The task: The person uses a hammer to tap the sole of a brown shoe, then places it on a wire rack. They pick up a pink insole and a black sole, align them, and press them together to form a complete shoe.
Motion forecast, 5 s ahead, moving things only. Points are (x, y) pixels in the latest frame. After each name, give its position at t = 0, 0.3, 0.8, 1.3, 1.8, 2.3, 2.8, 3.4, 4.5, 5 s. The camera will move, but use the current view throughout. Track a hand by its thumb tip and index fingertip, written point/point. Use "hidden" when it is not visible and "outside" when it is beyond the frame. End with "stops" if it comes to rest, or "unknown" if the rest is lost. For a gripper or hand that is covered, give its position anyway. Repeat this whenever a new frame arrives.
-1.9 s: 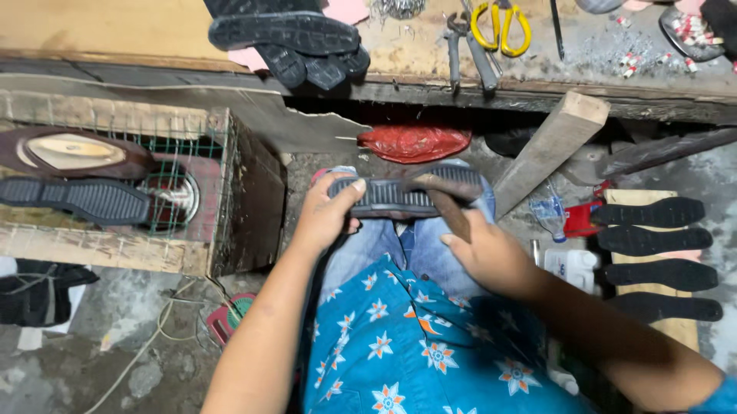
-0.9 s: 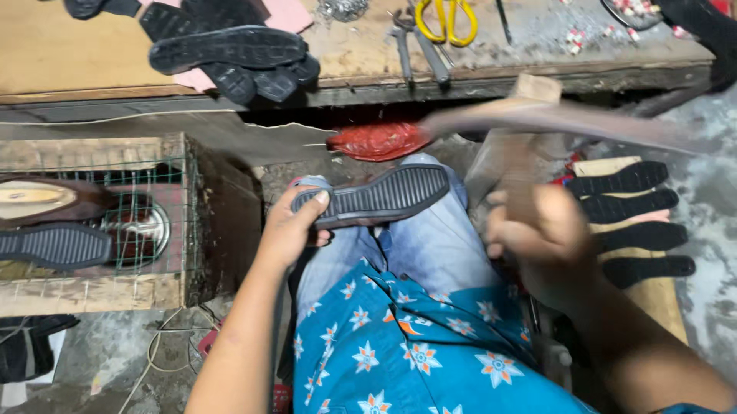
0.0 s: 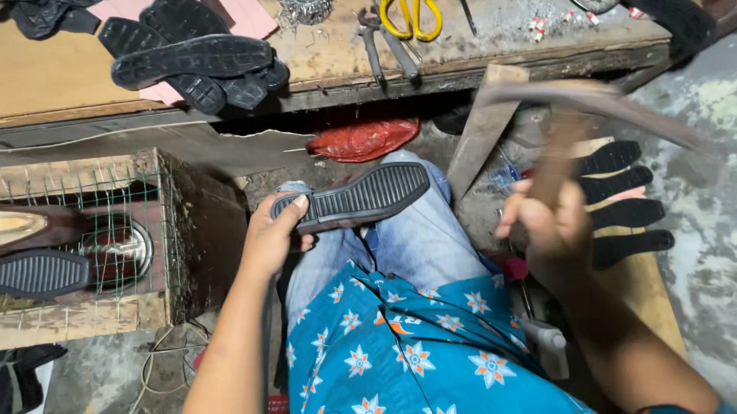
brown shoe with black sole: (351, 202) (347, 196) (345, 196) (343, 202) (314, 264) (302, 243) (310, 252) (309, 241) (308, 236) (312, 243)
hammer with wooden handle: (561, 140) (465, 186) (530, 199) (454, 185) (366, 215) (327, 194) (354, 205) (357, 199) (350, 158) (343, 155)
left hand: (301, 201)/(302, 198) (301, 193)/(299, 190) (277, 189)/(292, 193) (311, 242)/(292, 193) (290, 229)/(291, 216) (293, 218)/(291, 202) (283, 214)/(286, 212) (290, 191)/(290, 193) (266, 182)/(282, 207) (294, 201)/(293, 201)
right hand: (521, 209)/(517, 202) (472, 238)/(474, 237) (386, 247)/(395, 240) (451, 192)/(439, 177) (353, 227)/(362, 241) (315, 210)/(327, 218) (335, 213)/(346, 228) (331, 232)/(345, 230) (330, 170)/(339, 181) (319, 169)/(332, 181)

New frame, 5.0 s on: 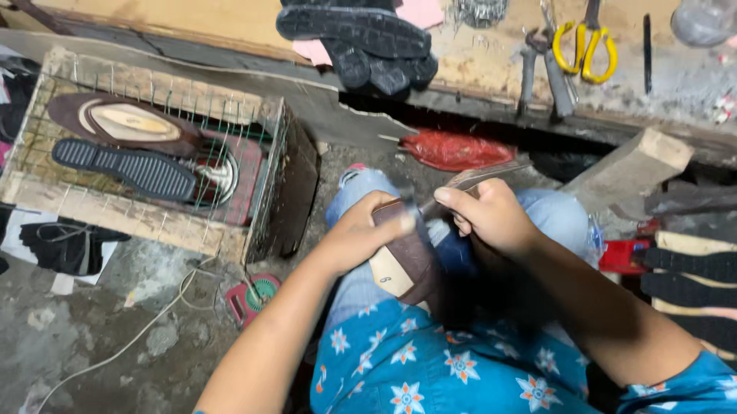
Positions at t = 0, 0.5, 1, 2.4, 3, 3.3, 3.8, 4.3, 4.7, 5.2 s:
brown shoe with black sole: (407, 260) (392, 253) (365, 294) (375, 173) (390, 186) (381, 162) (388, 202) (391, 270) (388, 255) (387, 254)
hammer with wooden handle: (470, 190) (510, 249) (491, 329) (456, 230) (457, 216) (447, 178) (443, 258) (480, 286) (463, 266) (442, 225)
left hand: (407, 216)/(400, 212) (410, 288)/(389, 221) (337, 282)/(336, 250) (367, 188)/(342, 180) (372, 167)/(357, 170) (383, 152)/(352, 154) (380, 187)/(356, 187) (346, 209)/(376, 205) (346, 193)/(379, 192) (352, 183)/(379, 181)
right hand: (441, 194)/(448, 209) (485, 254)/(501, 252) (436, 337)/(467, 333) (411, 241)/(431, 246) (422, 214)/(435, 229) (409, 194)/(430, 201) (421, 275)/(427, 241) (444, 305)/(454, 297) (422, 275)/(436, 271) (409, 267)/(411, 257)

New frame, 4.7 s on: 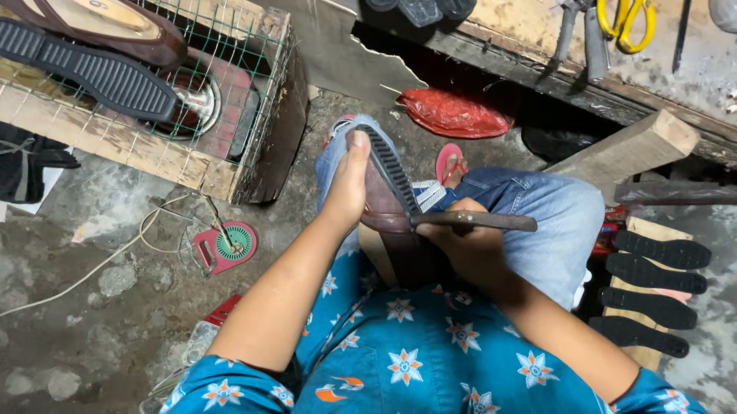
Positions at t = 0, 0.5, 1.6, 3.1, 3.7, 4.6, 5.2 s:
brown shoe with black sole: (389, 205) (387, 204) (404, 215) (404, 203) (440, 184) (380, 208) (380, 166)
hammer with wooden handle: (466, 222) (454, 177) (479, 159) (453, 94) (547, 227) (478, 254) (479, 241)
left hand: (357, 133)/(386, 138) (363, 123)/(386, 128) (396, 124)/(402, 136) (408, 111)/(416, 120) (459, 212)/(451, 127) (367, 184)/(400, 198) (387, 164)/(383, 165)
right hand: (423, 227)/(438, 224) (416, 217)/(417, 207) (430, 175)/(448, 179) (415, 119)/(423, 125) (476, 221)/(513, 224) (426, 281)/(442, 284) (438, 251)/(456, 252)

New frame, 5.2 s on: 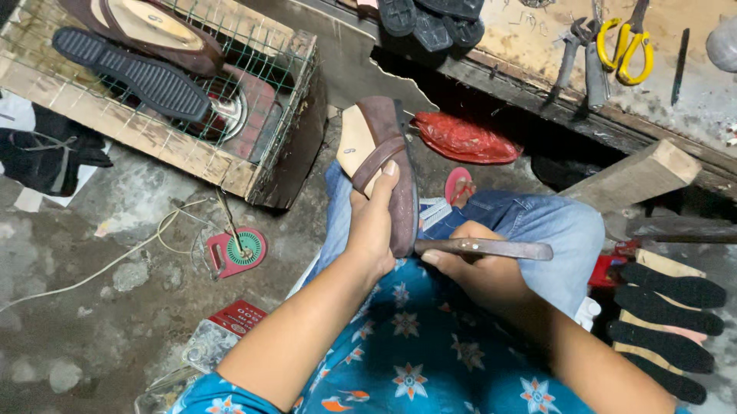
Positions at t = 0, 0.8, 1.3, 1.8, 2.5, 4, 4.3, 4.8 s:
brown shoe with black sole: (383, 173) (377, 166) (453, 186) (458, 208) (458, 198) (452, 198) (454, 201) (464, 214)
hammer with wooden handle: (474, 250) (470, 220) (567, 245) (589, 261) (585, 234) (543, 183) (509, 147) (546, 188)
left hand: (390, 170)/(387, 173) (381, 173)/(383, 166) (351, 147)/(406, 133) (431, 146)/(425, 153) (434, 135)/(426, 142) (431, 131)/(419, 137) (433, 132)/(416, 146) (442, 146)/(423, 159)
right hand: (434, 257)/(452, 260) (424, 224)/(442, 215) (518, 261)/(544, 218) (542, 263)/(548, 268) (530, 246)/(547, 246) (500, 205)/(510, 200) (476, 182)/(489, 170) (504, 213)/(520, 212)

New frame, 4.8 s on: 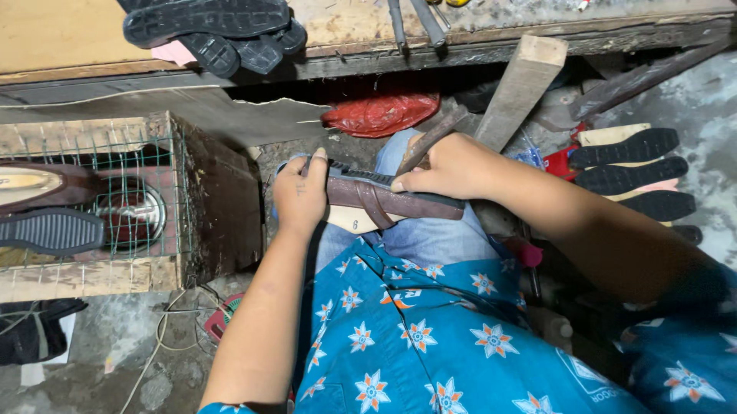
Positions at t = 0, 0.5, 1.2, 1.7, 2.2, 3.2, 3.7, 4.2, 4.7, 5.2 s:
brown shoe with black sole: (380, 200) (369, 201) (363, 201) (356, 191) (344, 179) (356, 181) (362, 184) (367, 180) (369, 185) (369, 179)
hammer with wooden handle: (426, 145) (504, 190) (428, 152) (329, 119) (438, 173) (390, 181) (432, 166) (414, 180) (474, 156) (700, 192)
left hand: (322, 153)/(318, 170) (315, 151)/(304, 160) (307, 165)/(300, 167) (306, 159)/(292, 156) (287, 185)/(276, 168) (310, 180)/(295, 179) (311, 179)/(295, 174) (373, 213)/(353, 145) (365, 215)/(363, 162) (368, 210)/(364, 153)
right hand: (400, 188)/(420, 176) (464, 217)/(483, 212) (395, 193)/(413, 179) (332, 180)/(347, 165) (417, 195)/(418, 180) (412, 219)/(432, 203) (443, 226)/(447, 201) (438, 233)/(437, 205) (495, 228)/(499, 209) (593, 231)/(581, 206)

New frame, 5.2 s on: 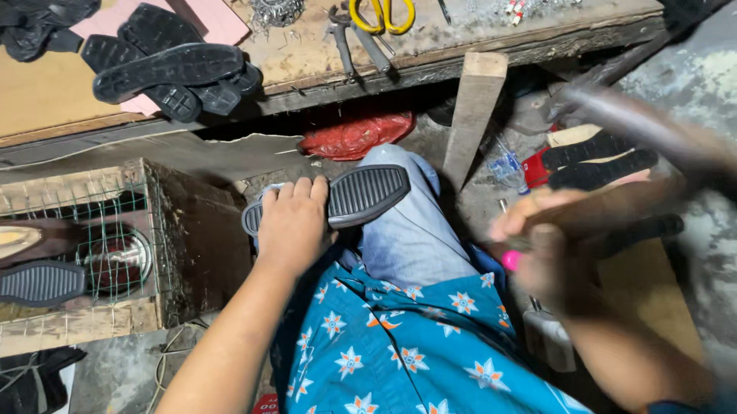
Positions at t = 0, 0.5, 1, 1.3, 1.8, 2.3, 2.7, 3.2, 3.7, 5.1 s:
brown shoe with black sole: (329, 202) (332, 200) (327, 202) (318, 207) (313, 210) (316, 209) (279, 245) (300, 266) (304, 263) (309, 271)
hammer with wooden handle: (633, 184) (410, 207) (395, 209) (489, 197) (347, 214) (324, 217) (401, 202) (379, 232) (343, 234) (348, 205)
left hand: (332, 234)/(320, 178) (319, 210)/(320, 178) (296, 241)/(267, 190) (289, 245)/(267, 206) (289, 246)/(266, 208) (291, 246)/(264, 207) (240, 225)/(234, 189) (255, 213)/(283, 205) (270, 216)/(281, 210) (267, 224)/(276, 222)
right hand: (537, 234)/(528, 210) (440, 254)/(458, 240) (415, 247)/(429, 230) (423, 270)/(409, 242) (349, 251)/(374, 240) (355, 259)/(369, 243) (394, 232)/(389, 210) (359, 245)/(363, 231) (324, 247)/(331, 240) (337, 233)/(339, 235)

